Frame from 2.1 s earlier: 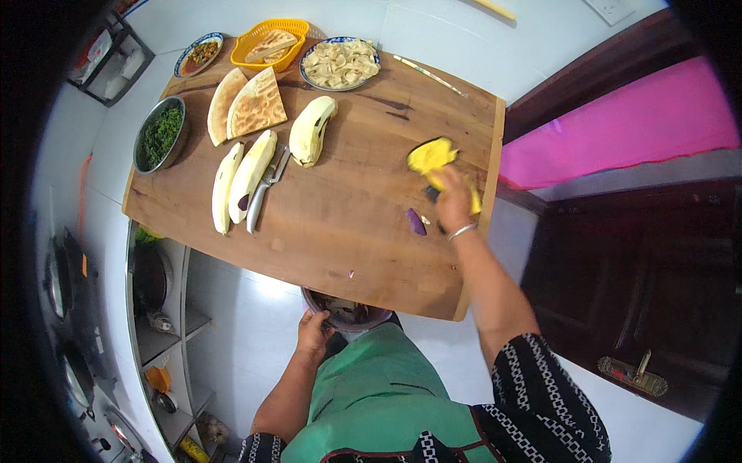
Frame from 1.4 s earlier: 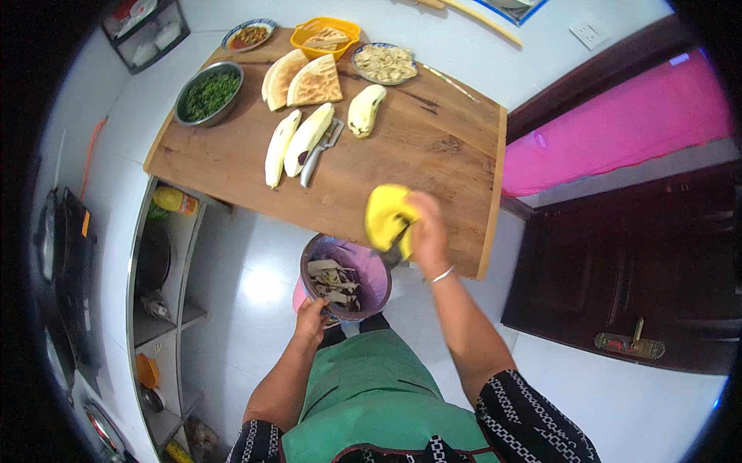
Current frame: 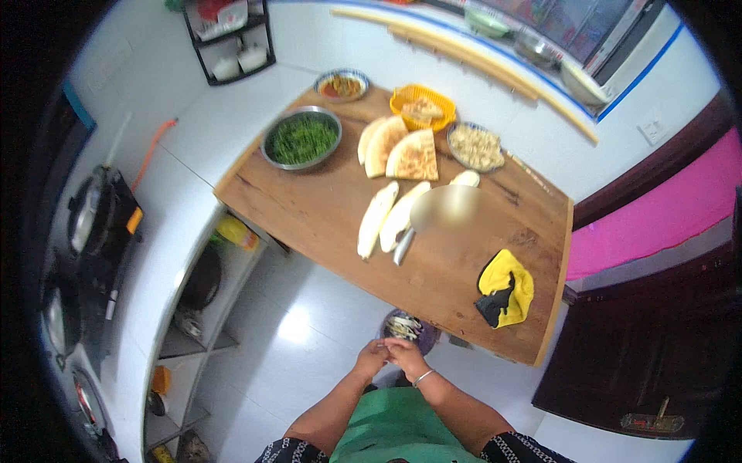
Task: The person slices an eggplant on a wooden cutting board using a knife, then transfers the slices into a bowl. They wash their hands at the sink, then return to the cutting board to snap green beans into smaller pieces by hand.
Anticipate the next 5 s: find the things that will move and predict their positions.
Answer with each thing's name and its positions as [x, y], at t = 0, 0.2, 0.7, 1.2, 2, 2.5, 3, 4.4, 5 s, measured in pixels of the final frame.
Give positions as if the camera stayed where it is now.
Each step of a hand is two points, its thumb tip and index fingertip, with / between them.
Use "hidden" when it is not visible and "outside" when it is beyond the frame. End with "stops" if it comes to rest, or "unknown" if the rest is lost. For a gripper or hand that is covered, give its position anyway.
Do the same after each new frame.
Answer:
bunch of green beans: hidden hidden hidden [95, 420] [95, 420] [95, 420] [95, 420] [108, 416] [112, 420]
left hand: [391, 350]/[389, 342] [362, 318]/[360, 308] [206, 343]/[210, 331] [154, 457]/[152, 449] [114, 440]/[114, 436] [111, 426]/[109, 422] [112, 427]/[110, 423] [114, 418]/[116, 418] [111, 415]/[119, 416]
right hand: [389, 345]/[384, 341] [366, 313]/[359, 306] [206, 330]/[205, 324] [147, 449]/[150, 446] [108, 430]/[108, 428] [107, 420]/[107, 418] [116, 426]/[113, 421] [111, 423]/[111, 416] [115, 423]/[115, 415]

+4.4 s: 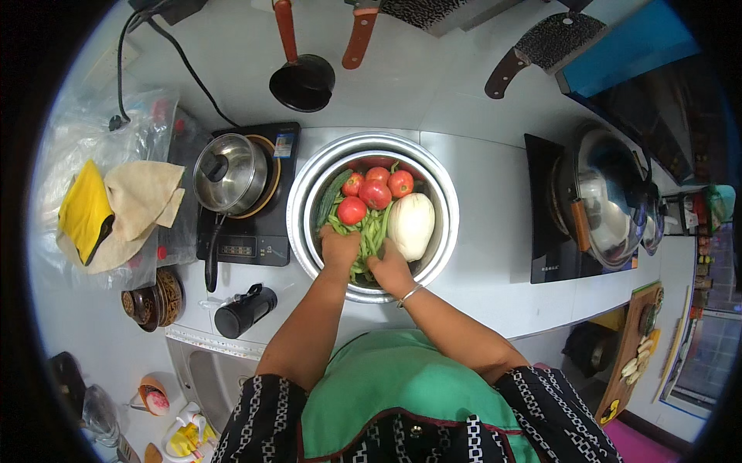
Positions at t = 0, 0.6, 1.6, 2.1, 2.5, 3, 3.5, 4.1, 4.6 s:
bunch of green beans: [369, 235] [366, 245] [373, 262] [358, 262] [327, 247] [352, 244] [357, 217] [363, 206] [531, 223]
left hand: [354, 233]/[336, 224] [368, 233]/[363, 238] [372, 228]/[396, 219] [354, 232]/[370, 222] [324, 231]/[338, 224] [357, 234]/[364, 234] [360, 215]/[363, 214] [349, 178]/[365, 176] [541, 229]/[544, 218]
right hand: [372, 257]/[378, 243] [371, 256]/[380, 245] [392, 265]/[400, 242] [402, 275]/[398, 236] [408, 235]/[410, 223] [363, 242]/[364, 232] [360, 229]/[359, 213] [378, 195]/[371, 184] [556, 253]/[550, 239]

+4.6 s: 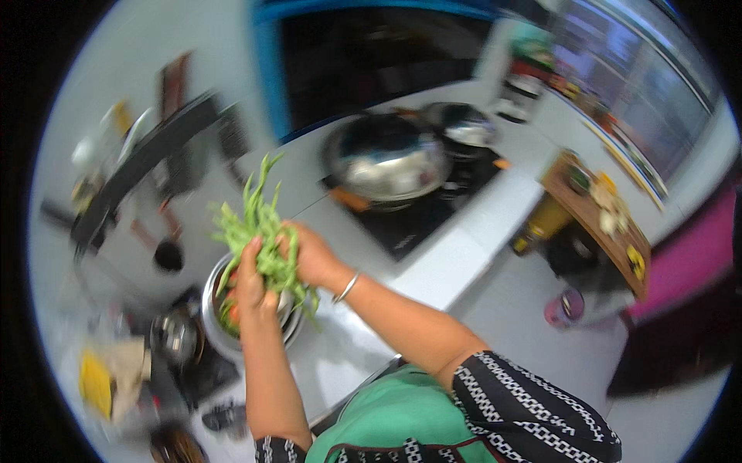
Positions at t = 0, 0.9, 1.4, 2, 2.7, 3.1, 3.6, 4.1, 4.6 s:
gray-handled peeler knife: hidden [601, 227] [601, 227] [601, 227] [605, 231] [553, 236] outside outside outside
bunch of green beans: [267, 241] [598, 192] [625, 235] [615, 243] [615, 243] [615, 243] hidden hidden hidden
left hand: [253, 240]/[264, 232] [611, 185]/[609, 188] [637, 228]/[634, 233] [608, 226]/[605, 227] [595, 229]/[594, 230] [555, 260]/[554, 257] outside outside outside
right hand: [276, 241]/[275, 238] [614, 195]/[610, 193] [631, 238]/[630, 235] [618, 232]/[618, 231] [603, 230]/[602, 231] [560, 269]/[556, 267] outside outside outside

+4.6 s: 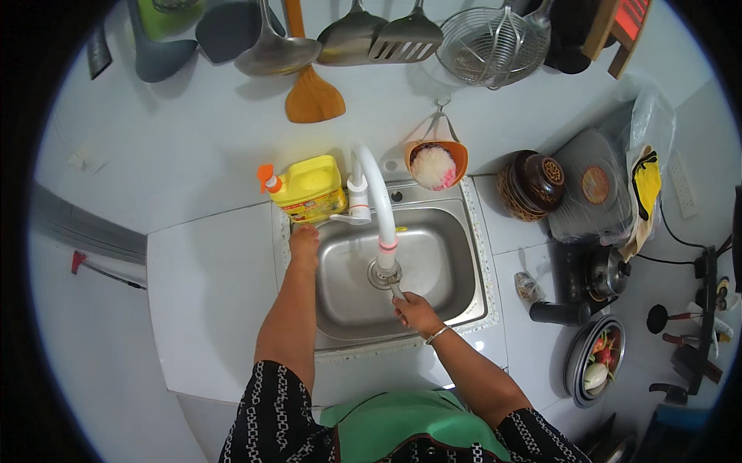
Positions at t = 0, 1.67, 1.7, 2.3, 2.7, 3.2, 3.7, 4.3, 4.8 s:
gray-handled peeler knife: [395, 288] [389, 287] [389, 287] [401, 292] [399, 293] [413, 271] [459, 306] [625, 360] [679, 358]
left hand: [311, 227]/[312, 224] [379, 272]/[381, 273] [379, 272]/[381, 273] [368, 267]/[375, 268] [372, 272]/[373, 271] [332, 220]/[339, 221] [386, 292]/[385, 286] [627, 362]/[628, 353] [668, 370]/[673, 359]
right hand: [395, 299]/[397, 308] [394, 307]/[396, 314] [394, 307]/[396, 314] [405, 293]/[395, 297] [408, 296]/[397, 301] [424, 286]/[416, 290] [458, 297]/[445, 299] [626, 367]/[630, 357] [673, 371]/[674, 362]

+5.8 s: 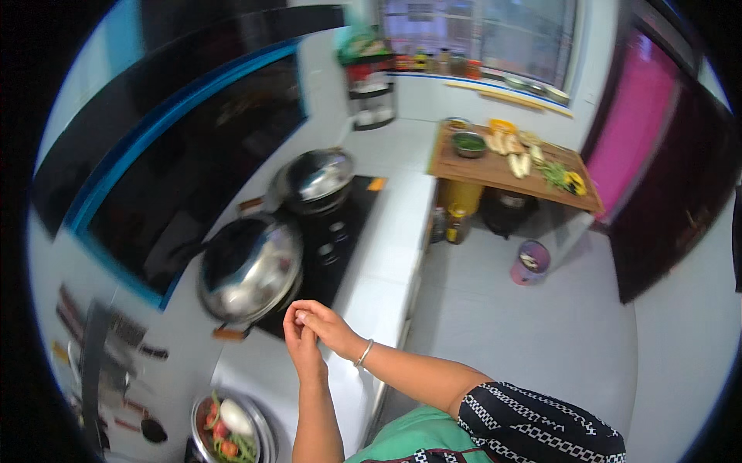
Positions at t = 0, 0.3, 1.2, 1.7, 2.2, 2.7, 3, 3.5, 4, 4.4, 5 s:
long green bean: hidden hidden [552, 185] [549, 181] [570, 162] [576, 165] [574, 164] [563, 162] [545, 177] [539, 167] [539, 167]
left hand: [310, 317]/[302, 304] [476, 229]/[465, 218] [544, 192]/[543, 192] [538, 187]/[537, 187] [559, 172]/[560, 168] [563, 179]/[564, 176] [559, 165]/[560, 166] [546, 165]/[547, 166] [530, 186]/[531, 189] [529, 188]/[528, 190] [528, 179]/[528, 177]
right hand: [305, 313]/[295, 307] [475, 222]/[464, 218] [555, 201]/[552, 203] [544, 187]/[543, 192] [570, 171]/[570, 171] [576, 173]/[575, 176] [578, 166]/[575, 170] [568, 182]/[566, 188] [573, 197]/[571, 197] [572, 203]/[570, 204] [556, 199]/[553, 200]

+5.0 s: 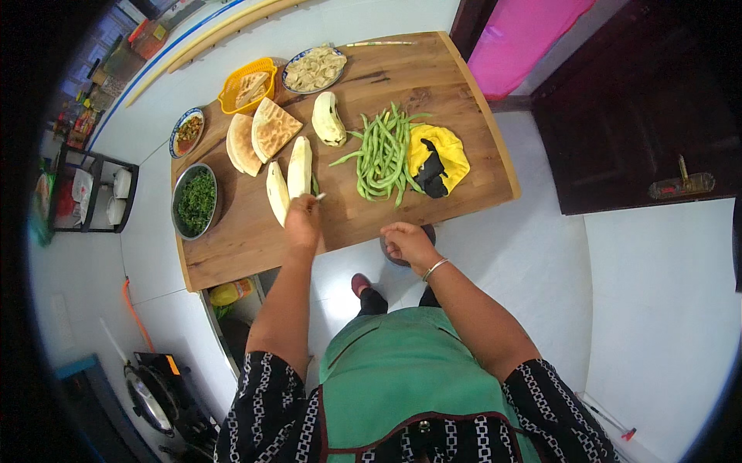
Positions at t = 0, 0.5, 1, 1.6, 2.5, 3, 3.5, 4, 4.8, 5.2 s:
curved green bean: hidden hidden hidden [385, 234] [360, 234] [347, 222] [344, 213] [314, 217] stops
green bean: hidden hidden hidden hidden hidden hidden hidden [394, 189] [412, 220] [407, 230]
left hand: [319, 207]/[317, 203] [399, 234]/[398, 223] [388, 181]/[383, 169] [360, 205]/[369, 204] [353, 226]/[361, 227] [337, 214]/[341, 212] [354, 178]/[346, 174] [391, 190]/[396, 192] [416, 227]/[411, 215] [381, 201]/[382, 212]
right hand: [391, 234]/[386, 233] [426, 234]/[421, 234] [438, 245]/[431, 237] [404, 202]/[401, 194] [401, 203]/[399, 209] [368, 238]/[379, 247] [394, 229]/[386, 234] [401, 178]/[396, 194] [422, 224]/[428, 226] [425, 200]/[423, 212]

